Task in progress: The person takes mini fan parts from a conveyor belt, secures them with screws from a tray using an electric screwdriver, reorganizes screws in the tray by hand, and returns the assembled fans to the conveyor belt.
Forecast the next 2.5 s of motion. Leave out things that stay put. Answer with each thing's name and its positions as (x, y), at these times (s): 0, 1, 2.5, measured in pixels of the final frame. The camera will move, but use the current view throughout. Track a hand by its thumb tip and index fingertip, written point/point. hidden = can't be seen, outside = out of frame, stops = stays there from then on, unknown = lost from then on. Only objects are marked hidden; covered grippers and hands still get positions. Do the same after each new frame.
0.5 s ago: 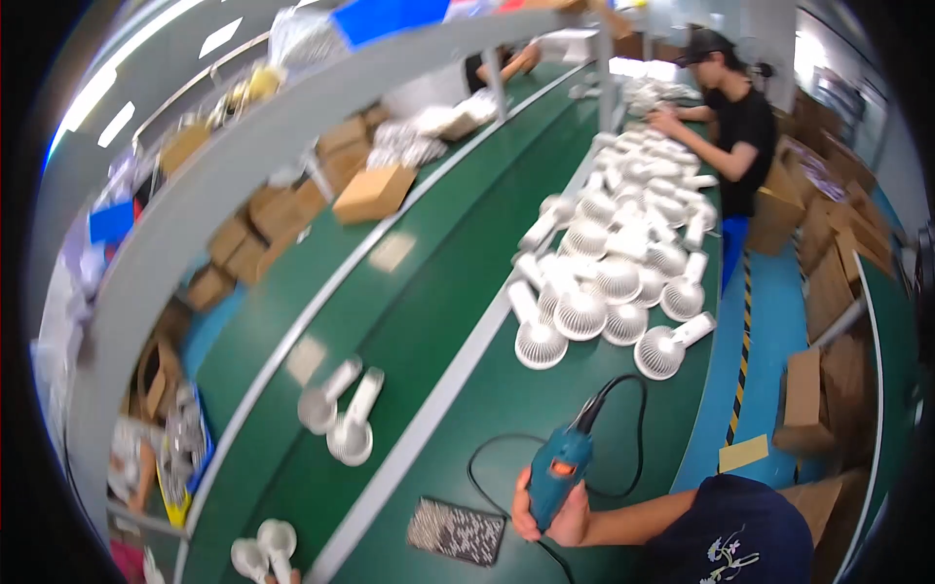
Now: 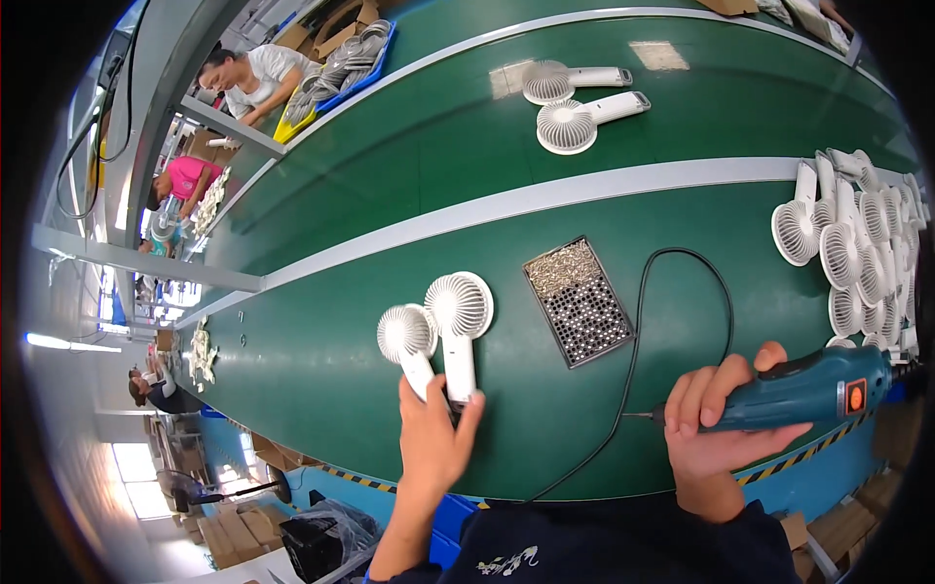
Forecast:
teal electric screwdriver: (789, 394) (728, 369) (655, 381)
white mini fan: (412, 350) (488, 411) (488, 408)
white mini fan: (459, 333) (501, 360) (499, 352)
left hand: (479, 402)/(440, 380) (547, 433)/(535, 354) (567, 421)/(566, 410)
right hand: (814, 429)/(760, 355) (748, 448)/(678, 303) (707, 419)/(619, 324)

